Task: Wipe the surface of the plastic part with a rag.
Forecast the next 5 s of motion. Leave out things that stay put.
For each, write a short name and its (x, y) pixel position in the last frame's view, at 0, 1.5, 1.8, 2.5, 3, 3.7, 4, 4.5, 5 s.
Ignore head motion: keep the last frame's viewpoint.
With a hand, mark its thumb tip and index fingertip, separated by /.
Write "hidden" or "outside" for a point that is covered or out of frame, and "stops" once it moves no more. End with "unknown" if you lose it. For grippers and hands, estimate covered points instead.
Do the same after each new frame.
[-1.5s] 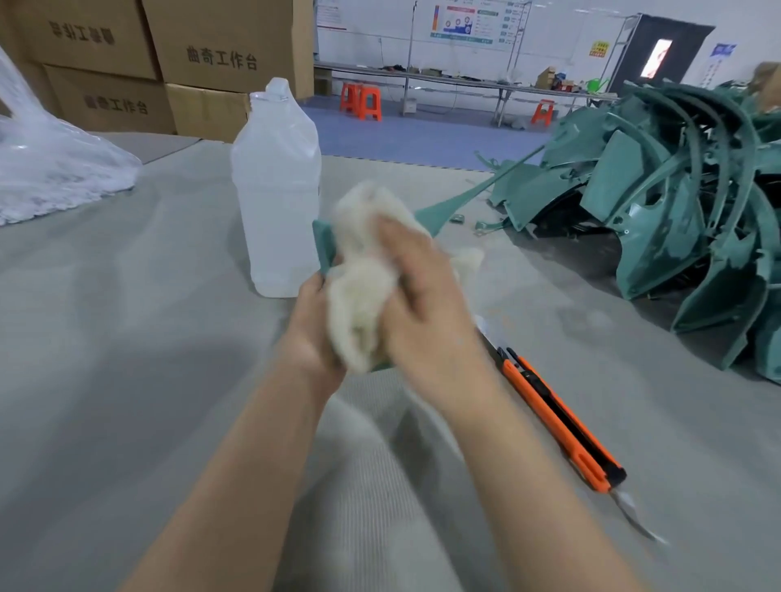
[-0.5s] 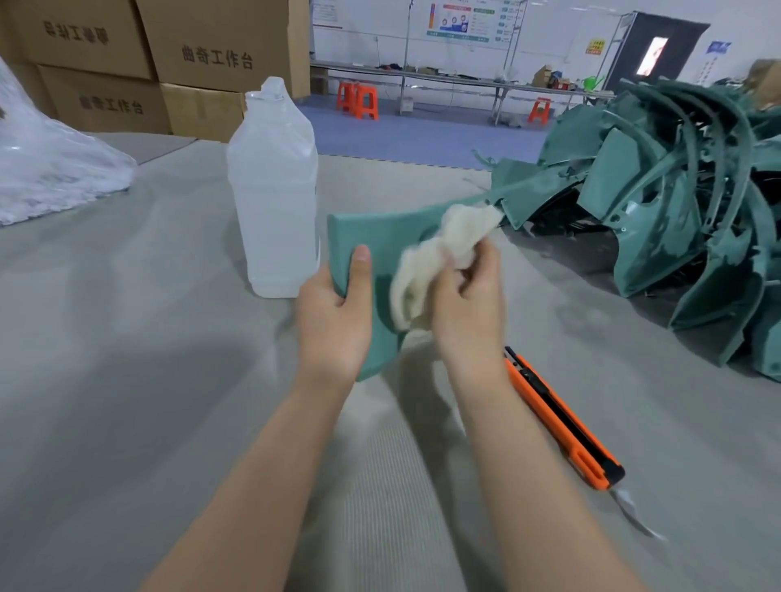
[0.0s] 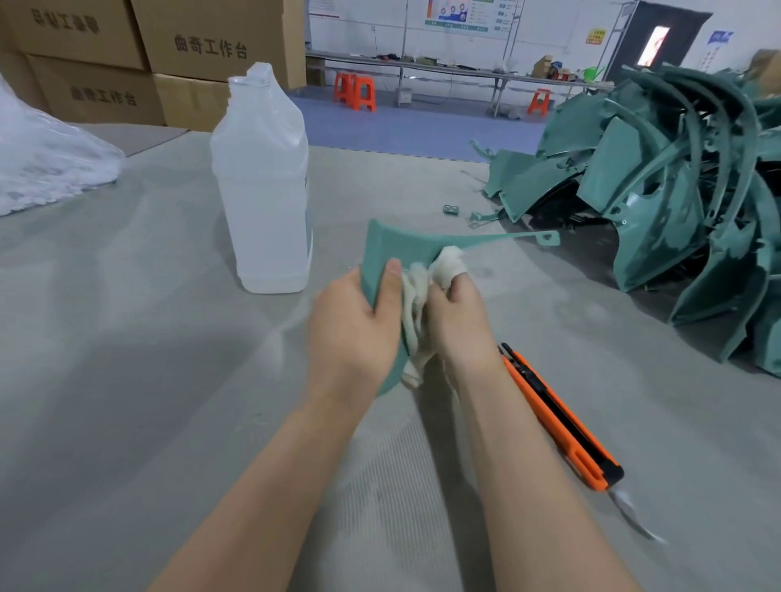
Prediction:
green plastic part: (393, 256) (405, 259) (409, 295) (369, 281) (376, 242) (379, 320) (388, 312) (374, 307) (389, 281)
off-white rag: (425, 293) (423, 299) (448, 289) (462, 300) (431, 276) (446, 279) (496, 252) (559, 246) (338, 308)
left hand: (392, 253)/(387, 312) (405, 263)/(358, 314) (414, 281)/(369, 331) (353, 238)/(317, 297) (357, 271)/(367, 254) (366, 291)/(380, 285) (369, 280)/(381, 273) (351, 286)/(355, 273) (327, 256)/(366, 262)
right hand: (430, 280)/(416, 279) (426, 294)/(410, 278) (461, 291)/(447, 287) (496, 298)/(491, 277) (406, 282)/(409, 273) (432, 287)/(431, 306) (479, 238)/(484, 248) (534, 237)/(554, 214) (308, 324)/(341, 254)

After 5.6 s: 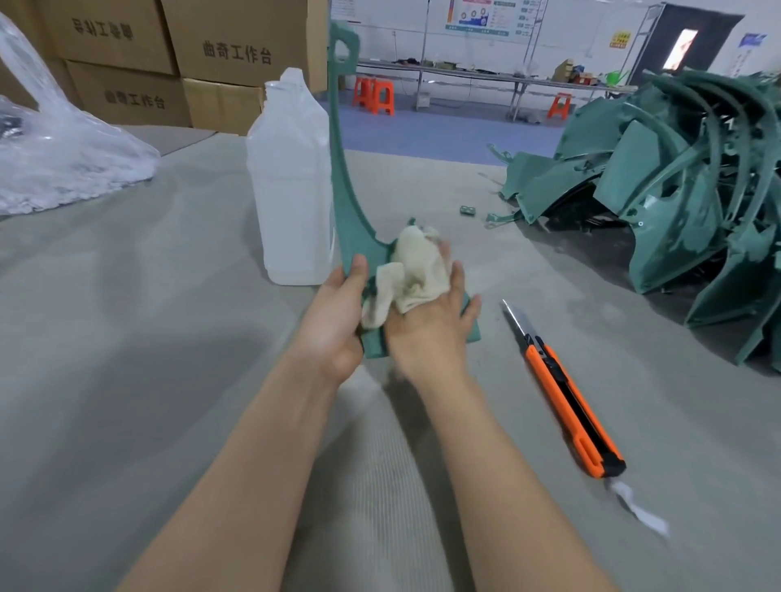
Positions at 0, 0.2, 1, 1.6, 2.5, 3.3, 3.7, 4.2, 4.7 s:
green plastic part: (373, 262) (398, 284) (392, 281) (385, 264) (366, 238) (401, 244) (427, 264) (362, 239) (422, 266)
off-white rag: (409, 275) (469, 281) (497, 268) (369, 290) (356, 288) (456, 292) (502, 301) (403, 311) (507, 293)
left hand: (362, 258)/(387, 253) (367, 252)/(388, 255) (353, 254)/(373, 253) (352, 269)/(397, 271) (316, 242)/(367, 243) (382, 254)/(405, 245) (404, 265)/(422, 258) (343, 247)/(370, 244) (400, 271)/(408, 259)
right hand: (389, 292)/(424, 239) (442, 291)/(445, 291) (492, 285)/(483, 261) (346, 294)/(380, 265) (347, 295)/(354, 252) (445, 272)/(432, 270) (528, 271)/(486, 283) (400, 273)/(384, 268) (510, 261)/(502, 256)

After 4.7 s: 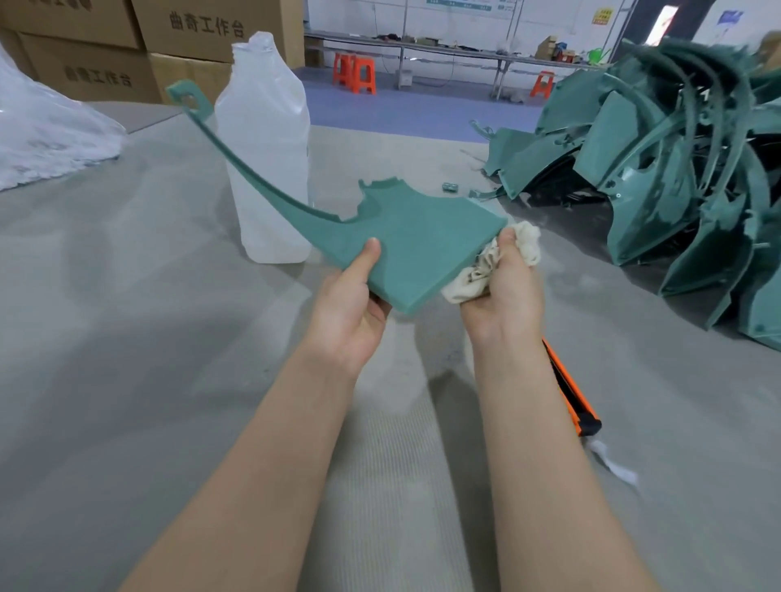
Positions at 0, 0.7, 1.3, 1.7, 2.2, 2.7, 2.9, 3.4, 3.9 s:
green plastic part: (403, 238) (385, 220) (426, 211) (437, 195) (410, 223) (412, 262) (371, 269) (394, 254) (370, 263)
off-white rag: (488, 264) (471, 279) (513, 241) (452, 230) (381, 238) (361, 261) (406, 275) (360, 287) (327, 309)
left hand: (380, 244)/(389, 231) (338, 209)/(335, 217) (443, 238)/(368, 177) (414, 225)/(445, 214) (320, 203)/(383, 226) (355, 215)/(400, 250) (329, 212)/(400, 238) (355, 240)/(384, 255) (325, 243)/(370, 260)
right hand: (491, 231)/(483, 226) (467, 221)/(459, 238) (496, 197)/(491, 257) (435, 208)/(453, 188) (331, 261)/(336, 212) (367, 268)/(363, 235) (415, 287)/(405, 271) (371, 294)/(362, 274) (334, 316)/(318, 296)

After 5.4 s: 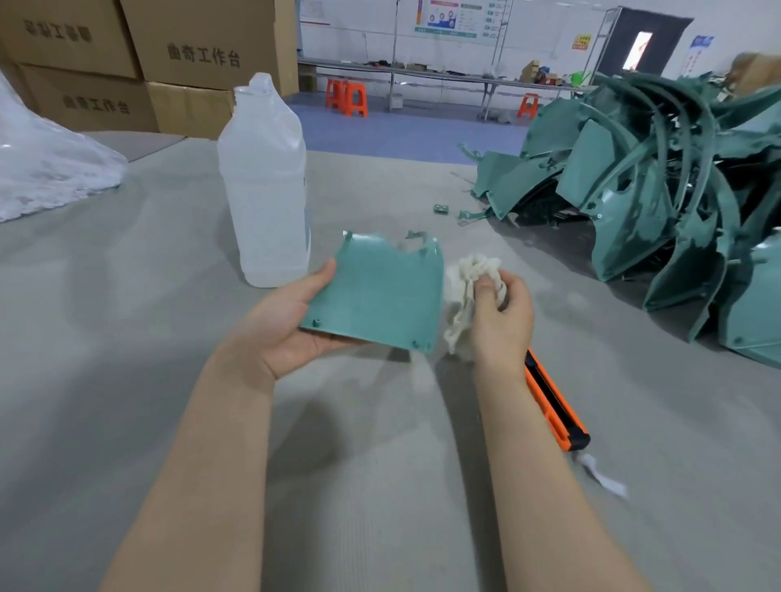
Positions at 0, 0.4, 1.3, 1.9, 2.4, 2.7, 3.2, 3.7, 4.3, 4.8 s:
green plastic part: (384, 290) (394, 272) (370, 286) (365, 273) (376, 251) (359, 257) (324, 244) (329, 231) (360, 249) (344, 239)
off-white rag: (470, 295) (454, 287) (519, 293) (444, 298) (472, 292) (504, 301) (481, 267) (378, 294) (467, 290) (460, 281)
left hand: (336, 264)/(367, 272) (361, 224)/(408, 231) (350, 258)/(369, 248) (345, 242)/(354, 245) (389, 272)/(384, 241) (360, 282)/(365, 251) (317, 245)/(316, 236) (329, 239)/(345, 240) (360, 264)/(364, 236) (353, 254)/(361, 231)
right hand: (485, 279)/(481, 275) (454, 274)/(467, 275) (502, 273)/(501, 284) (438, 272)/(429, 268) (474, 268)/(462, 274) (496, 282)/(489, 279) (500, 250)/(461, 268) (352, 301)/(351, 283) (464, 264)/(461, 264) (470, 263)/(457, 264)

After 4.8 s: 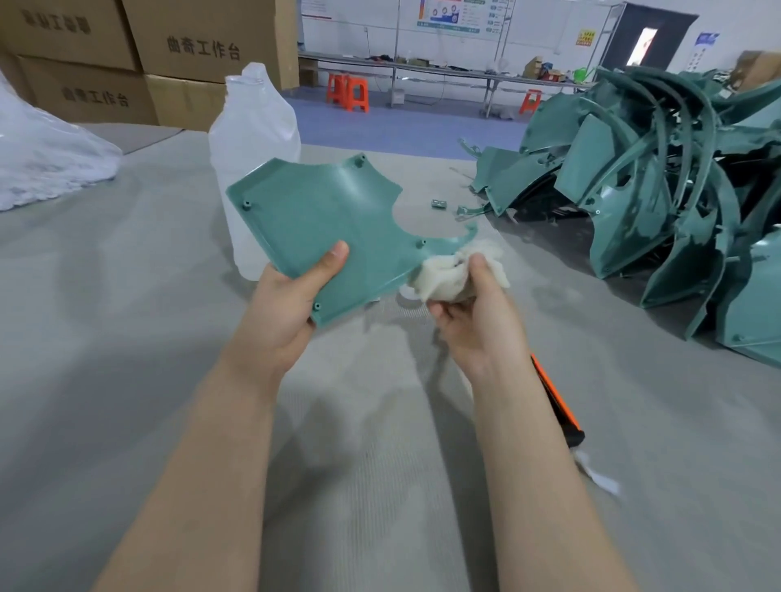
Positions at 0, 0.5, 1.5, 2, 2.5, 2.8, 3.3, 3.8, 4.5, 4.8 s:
green plastic part: (336, 232) (332, 227) (319, 220) (348, 225) (360, 227) (360, 224) (351, 224) (347, 242) (321, 223) (333, 222)
off-white rag: (454, 276) (385, 304) (436, 292) (400, 316) (411, 319) (371, 333) (381, 327) (454, 314) (364, 335) (370, 331)
left hand: (345, 248)/(353, 224) (350, 245)/(352, 224) (337, 236)/(337, 212) (367, 245)/(365, 232) (377, 250)/(371, 235) (374, 248)/(370, 240) (364, 247)/(359, 229) (358, 269)/(360, 235) (334, 233)/(340, 229) (352, 236)/(361, 236)
right hand: (465, 258)/(452, 259) (386, 281)/(382, 284) (442, 274)/(431, 275) (395, 287)/(390, 279) (401, 288)/(398, 284) (363, 302)/(359, 297) (377, 292)/(374, 287) (438, 282)/(439, 280) (360, 297)/(347, 297) (361, 300)/(355, 294)

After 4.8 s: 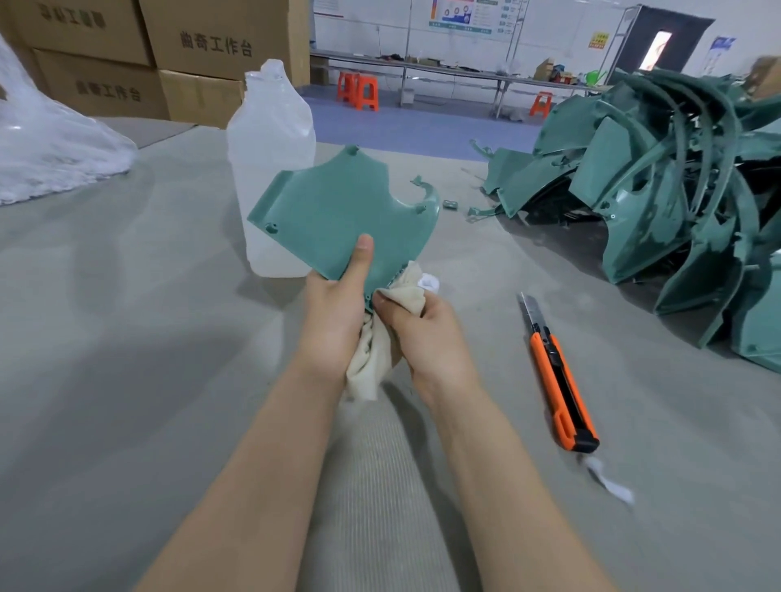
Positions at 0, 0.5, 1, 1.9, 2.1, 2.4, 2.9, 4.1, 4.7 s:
green plastic part: (348, 220) (376, 248) (378, 255) (330, 219) (346, 226) (343, 229) (329, 229) (341, 233) (276, 227)
off-white rag: (381, 330) (485, 305) (453, 237) (396, 255) (415, 259) (424, 259) (465, 291) (496, 286) (452, 285)
left hand: (367, 234)/(375, 234) (377, 270)/(388, 244) (372, 276)/(381, 250) (340, 235)/(349, 211) (352, 240)/(362, 214) (346, 246)/(354, 221) (320, 232)/(330, 207) (310, 230)/(324, 215) (278, 221)/(323, 233)
right hand: (373, 298)/(368, 292) (473, 276)/(473, 273) (442, 240)/(434, 218) (403, 255)/(411, 222) (421, 257)/(431, 221) (427, 257)/(428, 227) (498, 270)/(459, 273) (550, 266)/(513, 247) (446, 258)/(437, 252)

